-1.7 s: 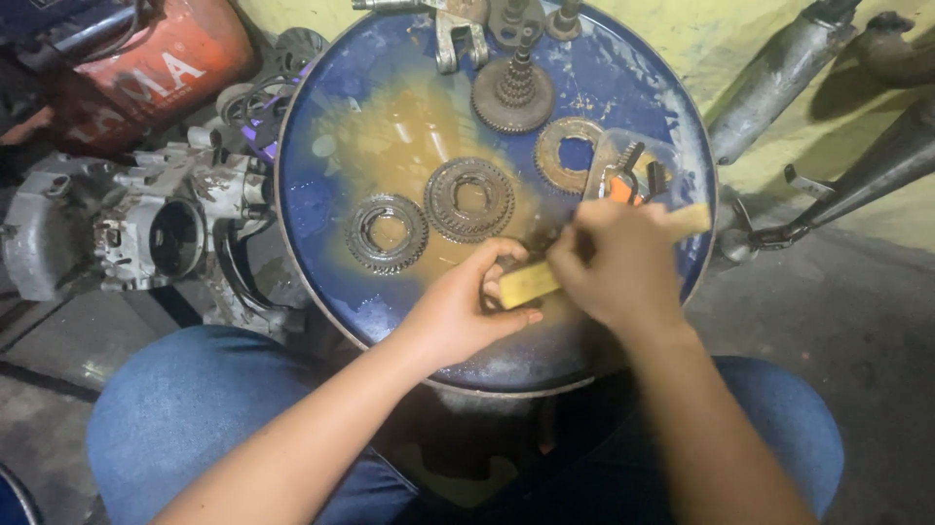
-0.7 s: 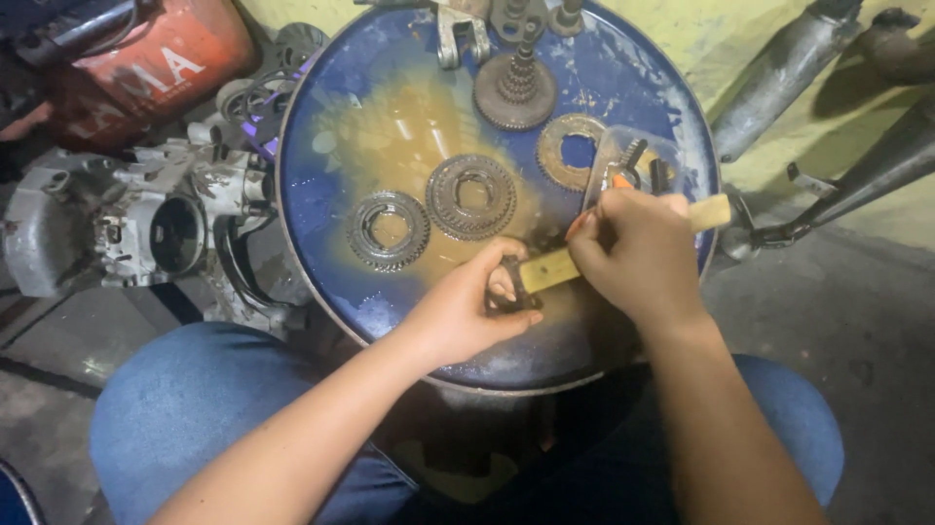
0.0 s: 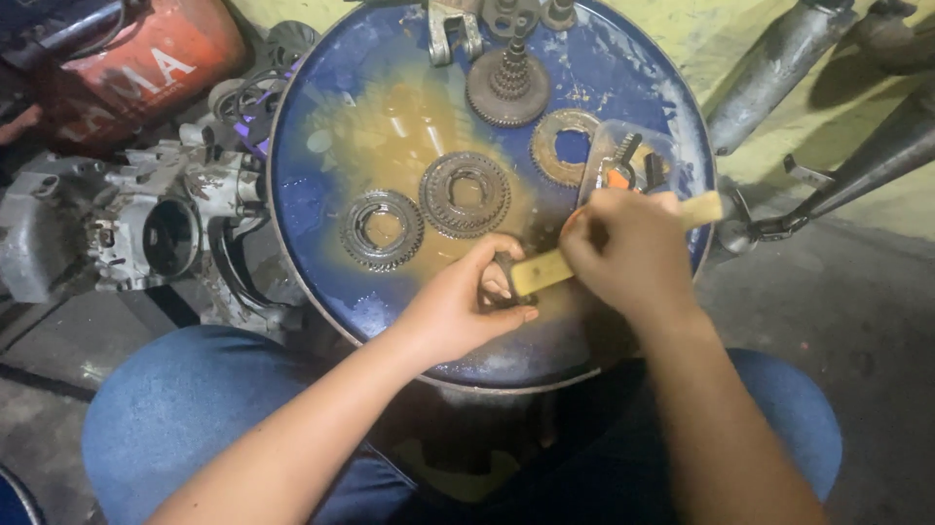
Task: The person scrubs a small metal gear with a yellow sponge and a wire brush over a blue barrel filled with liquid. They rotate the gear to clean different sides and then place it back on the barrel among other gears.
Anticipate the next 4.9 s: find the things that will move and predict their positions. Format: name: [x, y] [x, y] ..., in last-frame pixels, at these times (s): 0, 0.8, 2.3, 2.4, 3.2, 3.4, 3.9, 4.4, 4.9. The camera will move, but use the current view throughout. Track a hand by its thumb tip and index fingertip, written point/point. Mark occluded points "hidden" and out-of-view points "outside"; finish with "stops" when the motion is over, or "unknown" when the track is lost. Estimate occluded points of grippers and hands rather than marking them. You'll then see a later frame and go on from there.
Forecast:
wire brush with yellow wooden handle: [617, 244] [614, 243] [624, 239] [613, 248] [611, 254] [609, 250] [627, 240] [618, 244] [592, 254]
right hand: [579, 234]/[598, 246] [575, 233]/[594, 244] [583, 228]/[605, 238] [573, 242]/[585, 249] [575, 246]/[588, 257] [571, 242]/[585, 250] [587, 225]/[604, 239] [579, 227]/[596, 243] [558, 248]/[572, 253]

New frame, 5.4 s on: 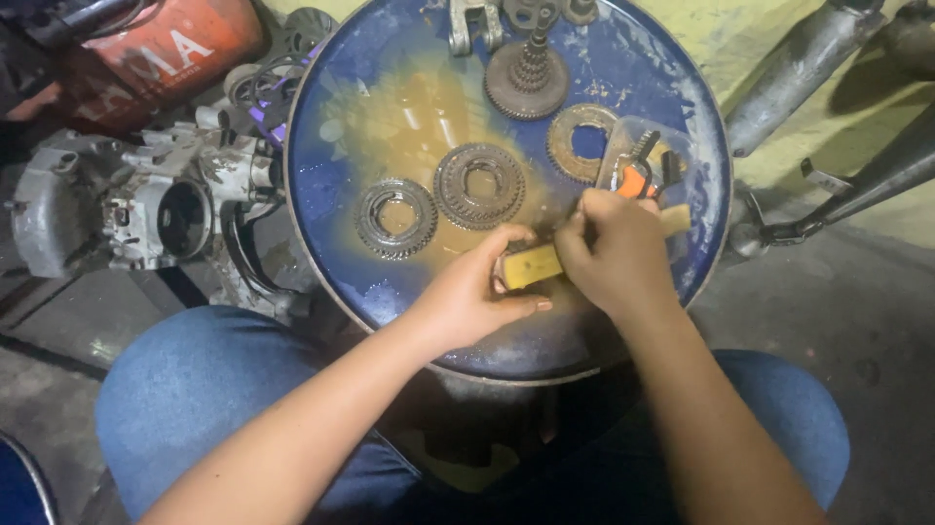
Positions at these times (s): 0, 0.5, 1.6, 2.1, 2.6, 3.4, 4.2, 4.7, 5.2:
small dark metal gear: [511, 267] [510, 264] [514, 268] [509, 278] stops
wire brush with yellow wooden handle: [596, 245] [588, 248] [588, 253] [589, 271] [607, 259] [609, 269] [590, 280] [598, 265] [617, 252]
left hand: [542, 307]/[537, 244] [540, 306]/[533, 240] [527, 316]/[515, 217] [541, 306]/[516, 251] [530, 306]/[516, 254] [538, 316]/[522, 247] [522, 304]/[522, 246] [539, 321]/[519, 245] [526, 328]/[519, 243]
right hand: [578, 224]/[586, 244] [563, 227]/[576, 245] [569, 225]/[574, 254] [566, 241]/[573, 265] [588, 241]/[596, 259] [588, 251]/[594, 264] [566, 257]/[575, 274] [572, 253]/[584, 265] [601, 241]/[606, 249]

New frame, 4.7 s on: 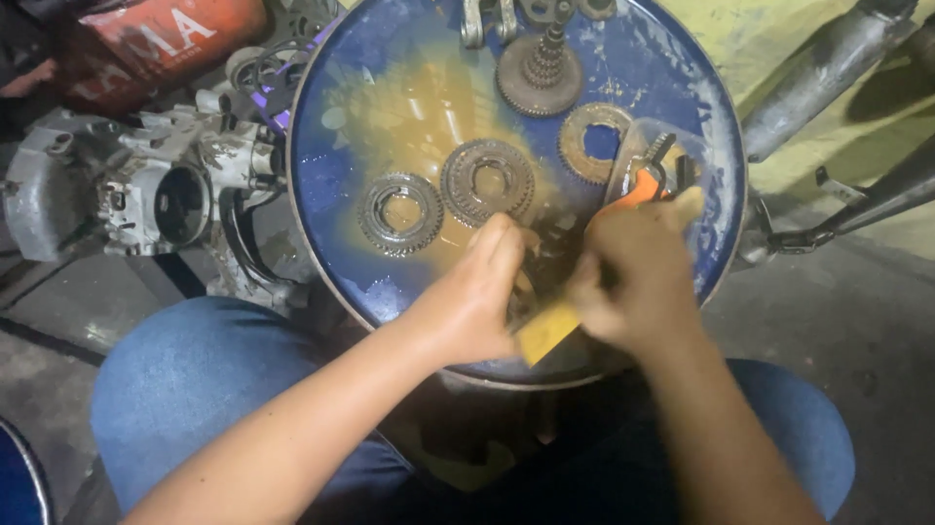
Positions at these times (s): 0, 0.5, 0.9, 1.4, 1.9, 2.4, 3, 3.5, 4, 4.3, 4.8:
wire brush with yellow wooden handle: [611, 274] [630, 261] [623, 264] [605, 277] [582, 286] [600, 268] [590, 278] [597, 272] [603, 268] [610, 267] [597, 272]
left hand: [547, 328]/[530, 251] [534, 335]/[531, 248] [539, 341]/[531, 252] [550, 328]/[530, 253] [525, 312]/[521, 245] [531, 333]/[524, 248] [541, 311]/[525, 249] [531, 330]/[519, 248] [531, 340]/[523, 248] [521, 340]/[529, 250] [508, 335]/[525, 251]
right hand: [585, 261]/[597, 274] [615, 249]/[619, 258] [607, 249]/[602, 252] [580, 254]/[588, 270] [550, 267]/[564, 283] [581, 255]/[585, 264] [564, 258]/[576, 274] [576, 253]/[587, 267] [584, 246]/[587, 257] [596, 249]/[595, 254] [576, 258]/[587, 269]

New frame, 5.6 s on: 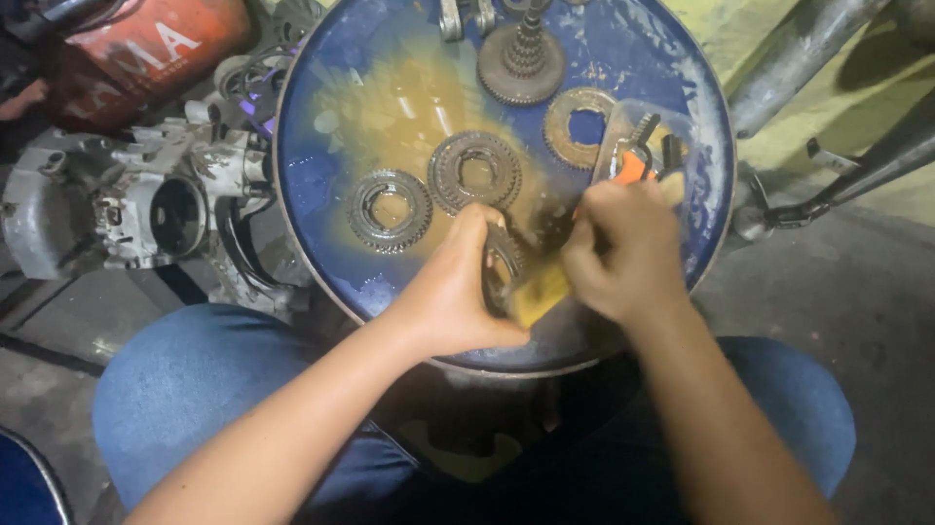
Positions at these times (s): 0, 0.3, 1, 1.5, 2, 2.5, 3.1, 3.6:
small dark metal gear: [501, 268] [497, 261] [502, 262] [497, 259] [501, 286] [473, 264] [482, 258] [489, 260]
wire brush with yellow wooden handle: [599, 249] [595, 249] [610, 246] [634, 231] [668, 222] [690, 223] [698, 221] [676, 231]
left hand: [522, 328]/[504, 232] [530, 325]/[496, 234] [527, 321]/[498, 231] [531, 312]/[495, 221] [518, 313]/[542, 266] [484, 248]/[516, 217] [404, 191]/[527, 211] [397, 185]/[538, 212]
right hand: [584, 229]/[590, 244] [582, 224]/[582, 240] [599, 219]/[599, 235] [620, 208]/[618, 227] [662, 183]/[655, 225] [679, 189]/[679, 217] [693, 191]/[689, 216] [665, 205]/[667, 220]

